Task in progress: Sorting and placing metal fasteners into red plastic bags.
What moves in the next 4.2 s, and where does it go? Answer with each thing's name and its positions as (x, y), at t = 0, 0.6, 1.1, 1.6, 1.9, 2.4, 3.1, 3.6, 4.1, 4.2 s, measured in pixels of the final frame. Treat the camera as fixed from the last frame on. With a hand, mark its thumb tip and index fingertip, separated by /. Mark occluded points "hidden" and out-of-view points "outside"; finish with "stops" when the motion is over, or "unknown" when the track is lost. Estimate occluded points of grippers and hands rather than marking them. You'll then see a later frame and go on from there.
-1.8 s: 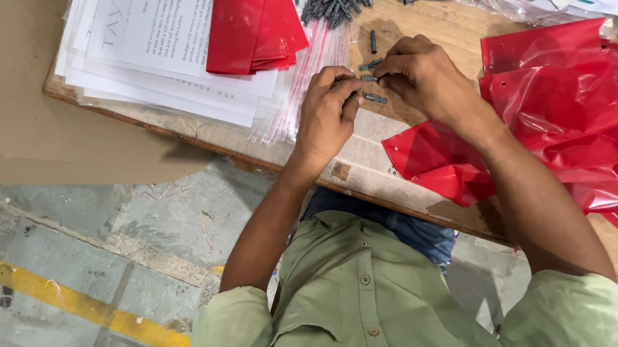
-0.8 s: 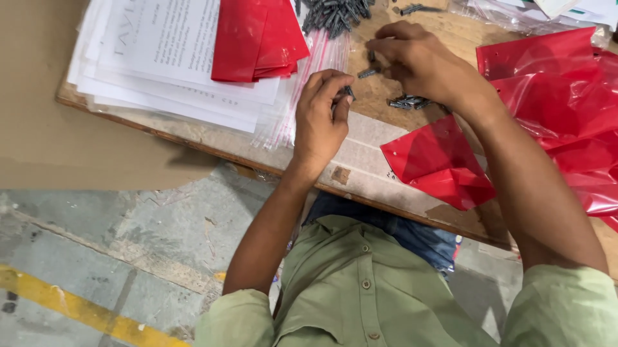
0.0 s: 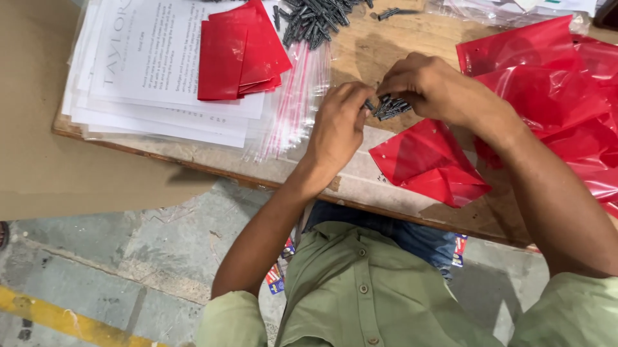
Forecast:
left hand: (366, 111)/(372, 90) (370, 110)/(375, 85) (371, 115)/(382, 95) (368, 116)/(378, 93) (370, 118)/(382, 95) stops
right hand: (399, 101)/(381, 91) (401, 39)/(389, 28) (401, 47)/(392, 27) (375, 16)/(380, 4) (402, 43)/(393, 18) (406, 44)/(395, 28) (413, 36)/(405, 20) (415, 43)/(401, 18) (401, 58)/(383, 41) (404, 60)/(384, 48)

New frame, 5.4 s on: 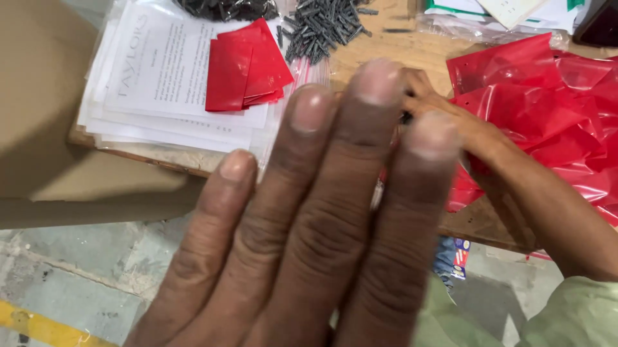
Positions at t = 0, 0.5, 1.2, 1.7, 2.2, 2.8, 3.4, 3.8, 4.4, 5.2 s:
red plastic hardware bag: (462, 188) (462, 188) (462, 188) (462, 188) (462, 188) (462, 188) (462, 188) (462, 188) (462, 188) (458, 166)
bunch of grey fasteners: hidden hidden (384, 118) (427, 97) (475, 73) (475, 74) (451, 69) (446, 86) (466, 124) (492, 178)
right hand: (391, 138)/(382, 96) (391, 136)/(390, 105) (382, 129)/(388, 109) (399, 104)/(407, 95) (503, 36)/(481, 64) (501, 38)/(482, 60) (470, 45)/(456, 43) (456, 56)/(446, 49) (453, 67)/(425, 53) (513, 156)/(492, 145)

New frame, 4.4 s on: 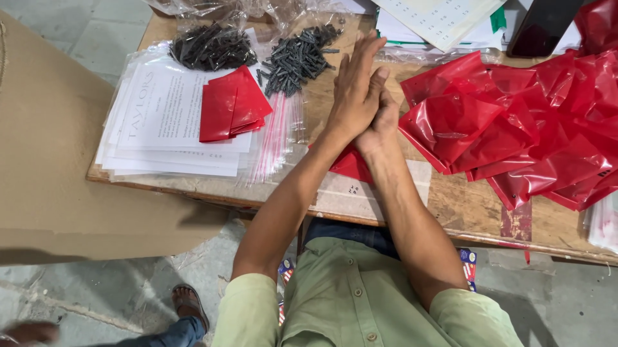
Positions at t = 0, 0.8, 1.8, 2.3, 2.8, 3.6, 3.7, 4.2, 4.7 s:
red plastic hardware bag: (351, 163) (373, 141) (360, 120) (355, 120) (374, 130) (373, 159) (373, 151) (397, 154) (435, 149)
bunch of grey fasteners: (403, 121) (429, 162) (395, 156) (387, 143) (386, 145) hidden hidden hidden hidden
left hand: (382, 69)/(379, 38) (369, 151)/(367, 149) (389, 162)/(388, 155) (374, 148)/(371, 144) (375, 149)/(371, 148) (368, 136)/(366, 138) (372, 140)/(365, 126) (382, 175)/(391, 165) (395, 176)/(396, 142)
right hand: (383, 77)/(361, 69) (438, 139)/(420, 131) (394, 134)/(387, 131) (398, 118)/(381, 119) (432, 86)/(366, 126) (393, 189)/(382, 164) (380, 171)/(386, 163) (410, 177)/(423, 136) (454, 148)/(480, 120)

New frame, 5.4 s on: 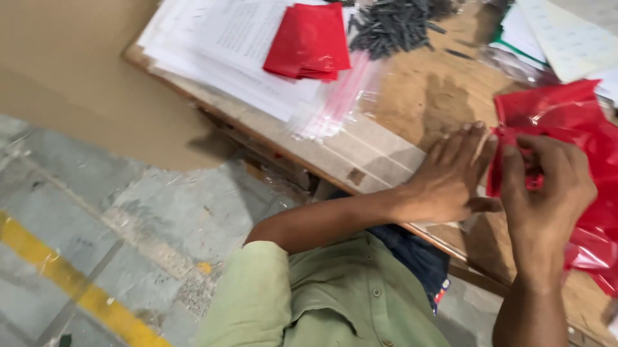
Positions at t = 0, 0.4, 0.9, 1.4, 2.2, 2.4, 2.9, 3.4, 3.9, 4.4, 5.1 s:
bunch of grey fasteners: hidden hidden (411, 129) (412, 137) (423, 168) (433, 170) stops
left hand: (499, 204)/(495, 133) (356, 93)/(364, 66) (380, 95)/(386, 85) (401, 133)/(413, 122) (400, 122)/(411, 113) (402, 122)/(410, 112) (396, 106)/(412, 94) (391, 86)/(406, 74) (385, 87)/(399, 73) (380, 84)/(392, 74) (379, 84)/(392, 72)
right hand: (510, 150)/(519, 143) (368, 83)/(362, 54) (419, 141)/(411, 111) (435, 150)/(442, 121) (418, 177)/(417, 152) (431, 179)/(426, 155) (441, 138)/(411, 103) (426, 140)/(397, 122) (447, 144)/(438, 127) (462, 164)/(448, 140) (452, 163)/(448, 146)

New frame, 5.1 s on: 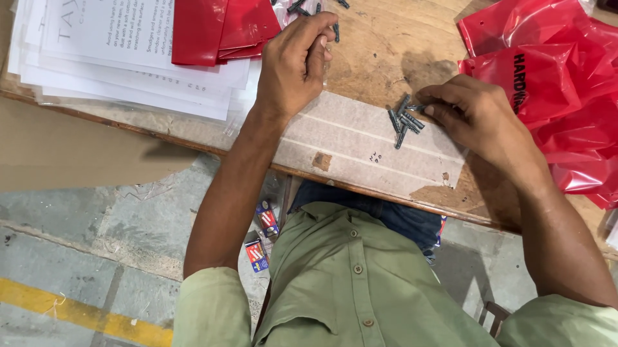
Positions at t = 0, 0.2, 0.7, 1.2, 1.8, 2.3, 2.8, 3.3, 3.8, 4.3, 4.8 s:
left hand: (324, 34)/(335, 15) (325, 34)/(336, 15) (326, 35)/(337, 16) (325, 35)/(336, 16) (293, 27)/(297, 1) (308, 42)/outside (283, 31)/outside (303, 30)/outside (341, 54)/(359, 22) (382, 83)/(404, 37) (370, 82)/(401, 48)
right hand: (428, 113)/(421, 93) (422, 125)/(408, 92) (424, 122)/(413, 96) (427, 124)/(416, 91) (384, 74)/(378, 46) (323, 38)/(314, 4) (331, 30)/(322, 16) (337, 36)/(325, 19) (409, 64)/(394, 54) (430, 82)/(409, 61) (427, 87)/(423, 64)

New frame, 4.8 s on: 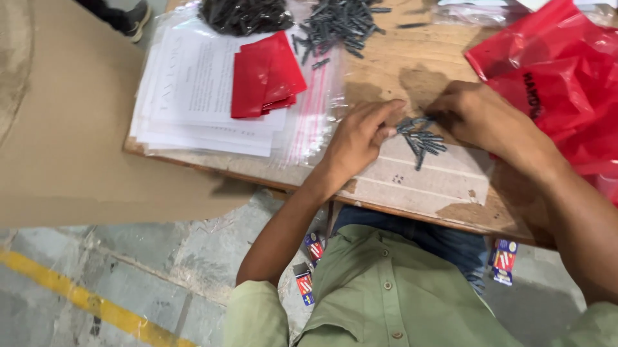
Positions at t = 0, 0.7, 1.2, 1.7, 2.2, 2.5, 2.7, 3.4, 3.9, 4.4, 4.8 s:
bunch of grey fasteners: (421, 140) (421, 140) (421, 140) (421, 140) (421, 140) (421, 140) (421, 140) (403, 139) (436, 123) (470, 106) (477, 116)
left hand: (382, 128)/(400, 99) (309, 87)/(317, 64) (306, 93)/(313, 68) (314, 94)/(320, 72) (352, 100)/(353, 76) (352, 94)/(357, 70) (353, 92)/(358, 69) (354, 91)/(359, 67) (353, 91)/(358, 69) (385, 145)/(387, 134) (417, 147)/(425, 134)
right hand: (434, 125)/(428, 108) (358, 68)/(350, 56) (350, 68)/(344, 55) (356, 78)/(353, 67) (383, 109)/(375, 94) (376, 108)/(361, 89) (386, 105)/(380, 96) (389, 160)/(395, 147) (386, 134)/(400, 133) (468, 68)/(466, 93) (481, 81)/(469, 104)

